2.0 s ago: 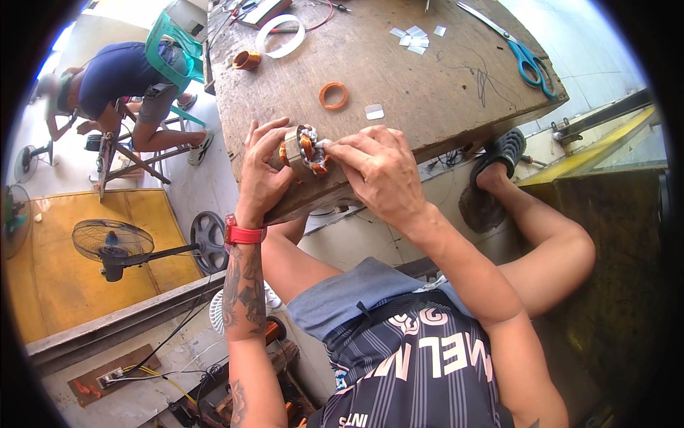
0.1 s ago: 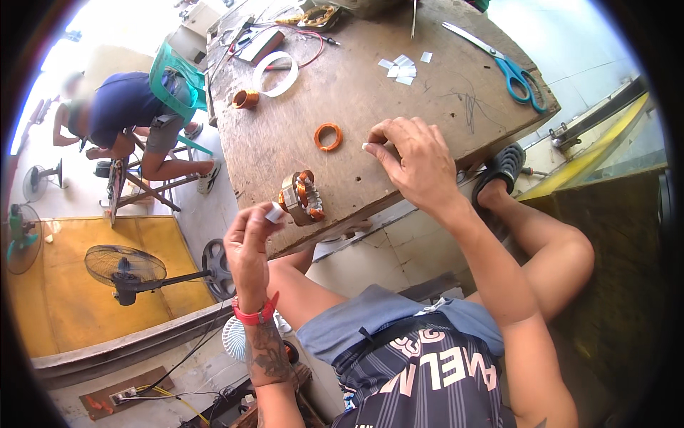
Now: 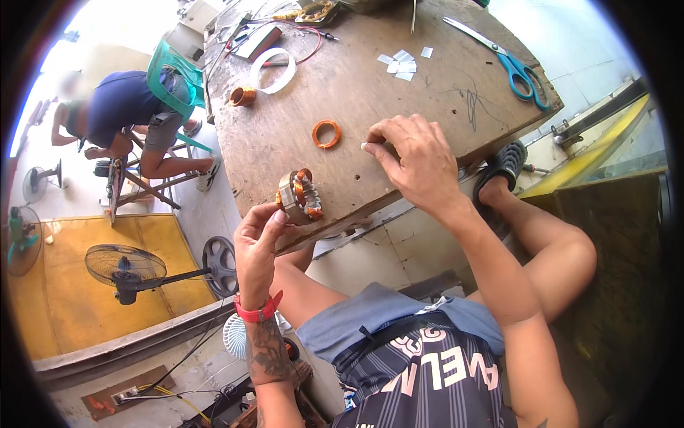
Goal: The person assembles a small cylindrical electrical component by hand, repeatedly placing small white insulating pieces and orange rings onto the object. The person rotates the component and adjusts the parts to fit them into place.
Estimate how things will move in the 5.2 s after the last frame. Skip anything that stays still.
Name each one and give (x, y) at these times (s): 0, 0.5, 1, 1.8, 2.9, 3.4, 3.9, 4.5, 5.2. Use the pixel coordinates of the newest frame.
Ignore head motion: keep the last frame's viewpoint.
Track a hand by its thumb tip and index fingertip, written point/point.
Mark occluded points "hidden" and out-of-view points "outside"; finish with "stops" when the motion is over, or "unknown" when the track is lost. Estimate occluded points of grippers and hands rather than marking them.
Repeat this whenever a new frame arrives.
motor stator with copper windings: (299, 197) (297, 195) (307, 186) (299, 192) (299, 192) (294, 219) stops
orange copper wire ring: (326, 134) (326, 134) (326, 134) (326, 134) (340, 133) (344, 139) (344, 157) (326, 185) (327, 191)
small white insulating piece: (364, 146) (361, 143) (371, 142) (321, 265) hidden hidden hidden hidden hidden
left hand: (275, 213)/(277, 201) (287, 216)/(284, 201) (286, 193)/(282, 181) (322, 273)/(312, 259) (283, 207)/(281, 193) (263, 199)/(254, 193) (328, 171)/(321, 138) (316, 176)/(320, 160) (319, 179)/(326, 164)
right hand: (369, 147)/(375, 141) (369, 146)/(373, 139) (383, 137)/(378, 130) (329, 271)/(333, 257) (349, 127)/(339, 117) (344, 134)/(343, 136) (350, 157)/(356, 146) (332, 191)/(332, 180) (336, 206)/(328, 195)

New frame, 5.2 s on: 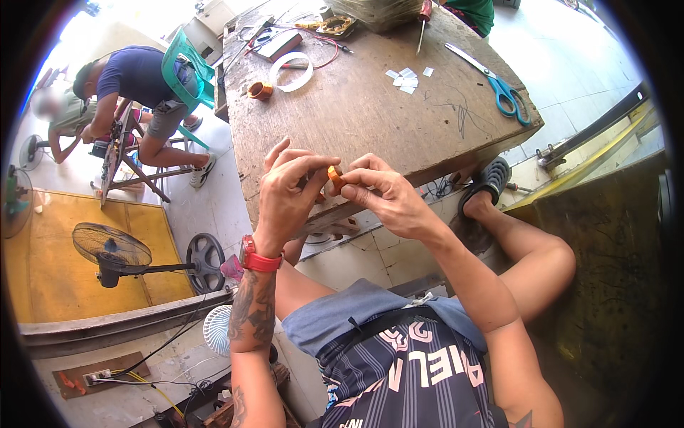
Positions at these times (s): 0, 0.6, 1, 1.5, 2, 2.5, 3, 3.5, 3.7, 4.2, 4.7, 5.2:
motor stator with copper windings: (318, 194) (318, 194) (318, 194) (311, 175) (308, 176) (309, 177) (306, 178) (303, 182) stops
left hand: (326, 172)/(334, 159) (322, 173)/(322, 162) (277, 187)/(278, 176) (290, 198)/(295, 184) (290, 195)/(294, 185) (295, 199)/(298, 183) (291, 203)/(302, 180) (289, 207)/(289, 191) (290, 206)/(289, 193) (286, 206)/(284, 193) (286, 199)/(285, 183) (295, 196)/(296, 176)
right hand: (341, 195)/(333, 186) (341, 192)/(330, 179) (346, 192)/(339, 180) (350, 195)/(342, 182) (346, 202)/(336, 185) (341, 199)/(335, 189) (338, 198)/(328, 182) (323, 198)/(322, 188) (321, 197)/(319, 189) (330, 202)/(321, 191) (323, 189)/(319, 175) (321, 187)/(314, 175)

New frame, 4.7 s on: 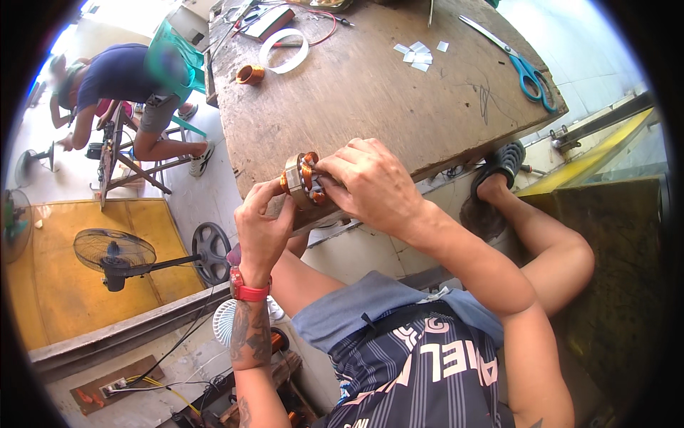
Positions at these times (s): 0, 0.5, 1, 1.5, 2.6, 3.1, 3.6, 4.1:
motor stator with copper windings: (302, 180) (304, 179) (305, 179) (296, 169) (301, 165) stops
small white insulating piece: hidden hidden hidden hidden hidden (446, 154) (434, 170) (387, 200)
small white insulating piece: hidden hidden hidden hidden hidden (409, 71) (403, 189) (380, 203)
left hand: (286, 195)/(284, 177) (297, 190)/(297, 167) (296, 203)/(275, 165) (318, 181)/(286, 143) (334, 179)/(297, 133) (416, 107)/(403, 80) (397, 194)/(396, 191) (373, 209)/(373, 191)
right hand: (327, 183)/(323, 168) (325, 181)/(317, 168) (333, 189)/(327, 164) (312, 205)/(324, 156) (401, 103)/(425, 67) (466, 161)/(457, 147) (441, 172)/(432, 158) (396, 202)/(392, 193)

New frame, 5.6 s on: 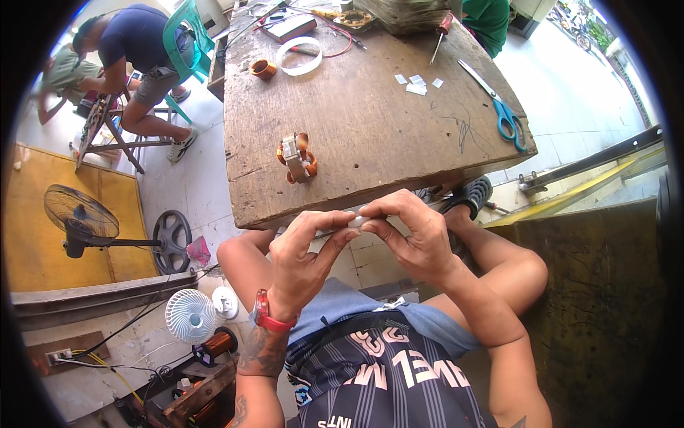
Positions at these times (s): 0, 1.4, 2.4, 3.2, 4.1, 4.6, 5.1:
small white insulating piece: (358, 217) hidden (308, 175) (311, 179) (309, 177) (317, 179) (325, 182)
left hand: (351, 233)/(346, 216) (309, 193)/(284, 177) (282, 196)/(286, 181) (282, 195)/(283, 185) (288, 193)/(289, 177) (277, 198)/(274, 178) (266, 192)/(265, 179)
right hand: (367, 227)/(365, 210) (305, 168)/(310, 163) (324, 192)/(317, 179) (320, 187)/(321, 173) (324, 195)/(320, 177) (325, 199)/(323, 178) (327, 194)/(327, 173)

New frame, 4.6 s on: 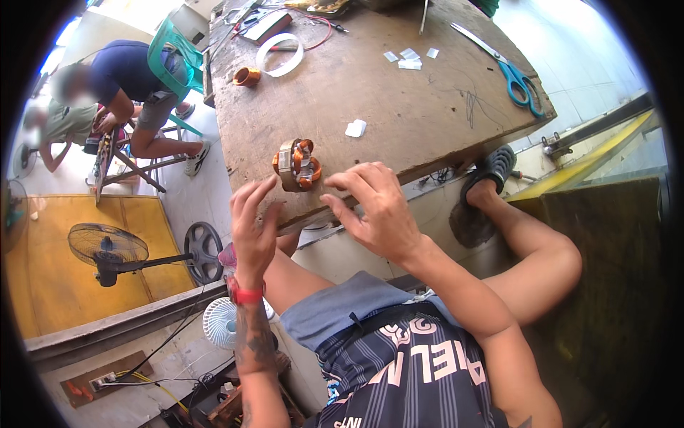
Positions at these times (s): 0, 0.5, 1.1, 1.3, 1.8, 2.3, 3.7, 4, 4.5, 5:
left hand: (284, 206)/(277, 187) (271, 203)/(268, 190) (283, 174)/(284, 152) (284, 176)/(284, 153) (278, 172)/(281, 150) (280, 175)/(281, 151) (264, 168)/(261, 159) (263, 170)/(260, 153) (283, 170)/(282, 144) (284, 170)/(285, 141)
right hand: (330, 202)/(323, 181) (331, 196)/(326, 176) (327, 168)/(324, 152) (328, 168)/(326, 151) (314, 163)/(320, 153) (312, 163)/(316, 151) (309, 165)/(311, 152) (309, 163)/(312, 152) (310, 163)/(313, 153) (309, 162)/(313, 145)

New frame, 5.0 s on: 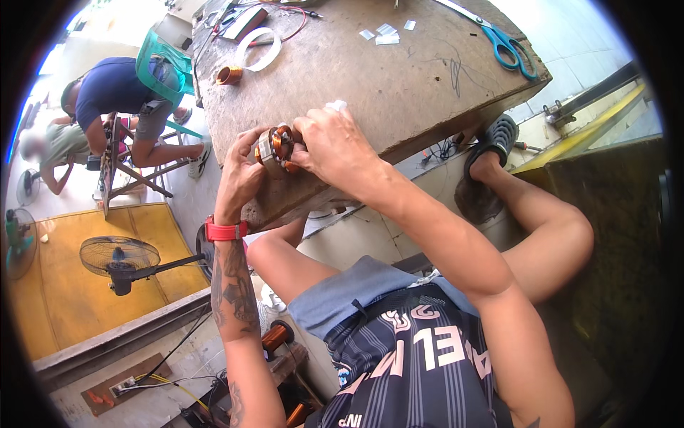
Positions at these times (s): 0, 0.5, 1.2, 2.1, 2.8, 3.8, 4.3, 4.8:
motor stator with copper windings: (277, 150) (279, 150) (280, 150) (278, 151) (273, 150) (270, 207) (275, 198) (313, 205)
small white insulating piece: hidden hidden hidden hidden hidden (257, 157) (258, 153) (309, 142)
left hand: (275, 161)/(274, 133) (280, 155)/(271, 130) (281, 155)/(269, 130) (283, 158)/(272, 134) (291, 144)/(252, 121) (214, 198)/(244, 152) (223, 187)/(252, 147) (264, 170)/(302, 135)
right hand: (297, 150)/(299, 133) (303, 154)/(303, 138) (302, 155)/(299, 138) (319, 154)/(298, 144) (289, 177)/(307, 137) (332, 209)/(301, 175) (355, 279)/(346, 266) (313, 190)/(303, 174)

